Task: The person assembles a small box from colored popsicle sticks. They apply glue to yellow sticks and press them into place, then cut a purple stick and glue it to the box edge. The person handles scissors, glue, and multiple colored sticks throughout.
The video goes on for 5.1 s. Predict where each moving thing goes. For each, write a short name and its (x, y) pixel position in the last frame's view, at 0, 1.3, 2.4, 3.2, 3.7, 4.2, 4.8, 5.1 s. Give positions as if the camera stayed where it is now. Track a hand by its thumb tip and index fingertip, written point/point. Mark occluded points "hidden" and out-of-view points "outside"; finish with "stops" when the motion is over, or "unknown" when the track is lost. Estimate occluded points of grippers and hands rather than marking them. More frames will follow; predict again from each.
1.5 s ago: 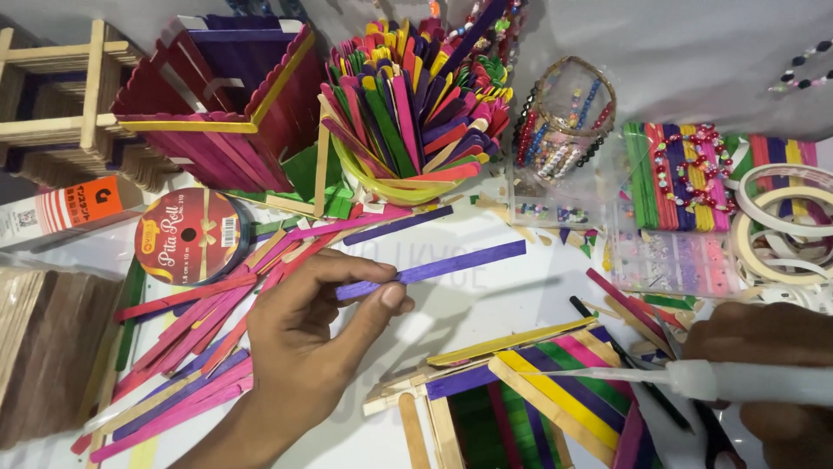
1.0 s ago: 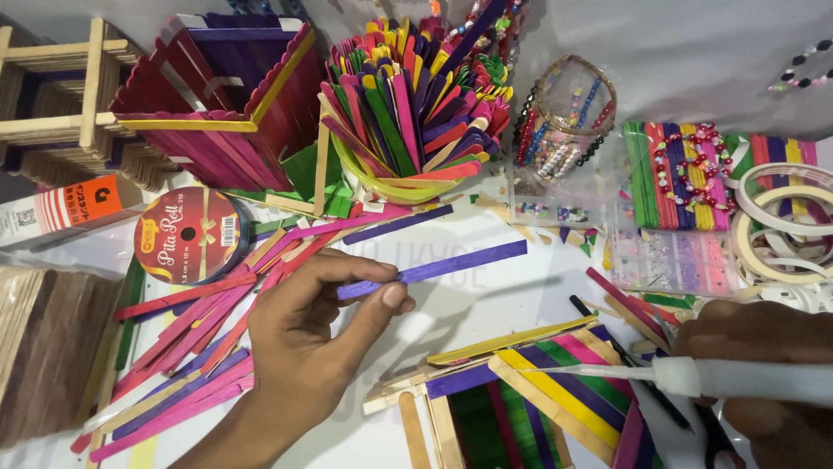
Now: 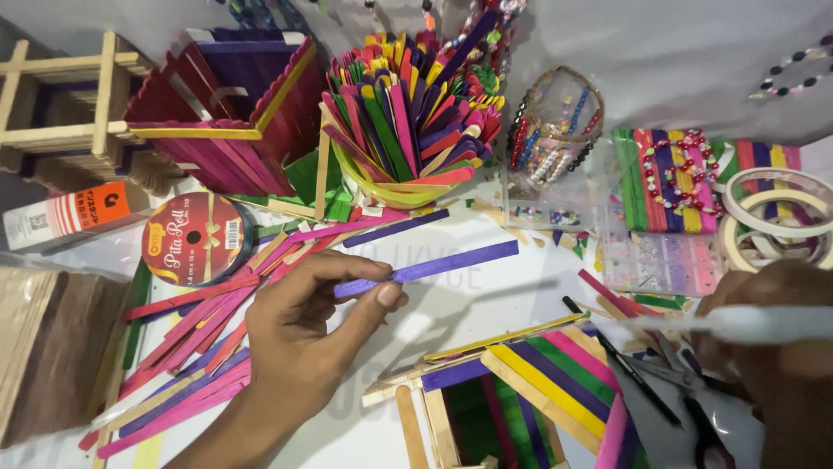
purple popsicle stick: (427, 268) (487, 324) (536, 376) (495, 365) stops
white glue bottle with thin nozzle: (755, 324) (696, 251) (681, 253) stops
left hand: (395, 295)/(385, 271) (449, 355)/(436, 332) (527, 432)/(512, 397) (391, 354)/(440, 352) (414, 368)/(449, 369) (422, 369)/(451, 369) (427, 368)/(442, 367) (432, 369)/(443, 366)
right hand: (768, 340)/(731, 309) (675, 271)/(696, 242) (613, 398)/(616, 374) (600, 365)/(556, 346) (600, 376)/(564, 354) (600, 375)/(563, 353) (600, 384)/(554, 358) (593, 379)/(554, 357)

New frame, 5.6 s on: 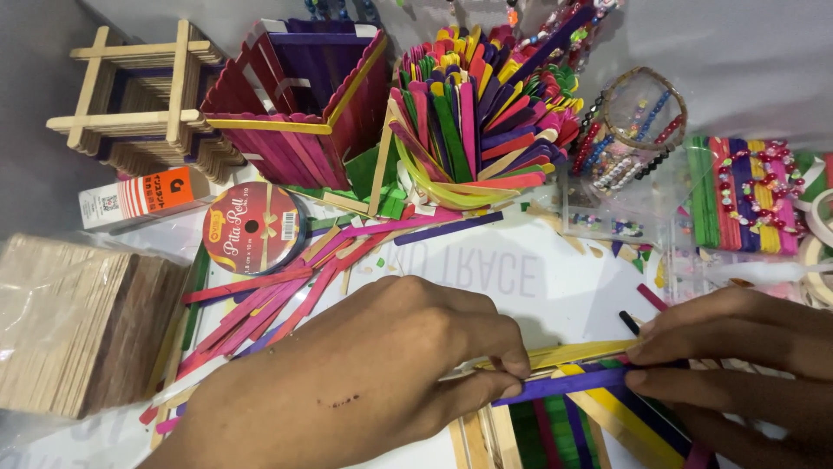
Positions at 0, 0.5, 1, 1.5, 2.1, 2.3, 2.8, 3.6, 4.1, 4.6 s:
purple popsicle stick: (564, 384) (583, 380) (586, 375) (588, 375) (588, 372) (588, 374) (588, 375) (589, 373) (594, 374) (610, 373)
left hand: (510, 384)/(516, 386) (509, 383)/(518, 389) (521, 387)/(550, 389) (511, 394)/(571, 402) (507, 400)/(574, 405) (511, 398)/(570, 405) (526, 406)/(577, 401) (535, 410)/(555, 394) (552, 405)/(530, 403) (569, 410)/(609, 369)
right hand: (680, 404)/(624, 379) (699, 382)/(657, 341) (686, 377)/(657, 348) (686, 370)/(654, 350) (678, 363)/(656, 340) (679, 367)/(658, 341) (685, 374)/(656, 343) (687, 371)/(656, 344) (691, 383)/(659, 351) (697, 386)/(659, 360)

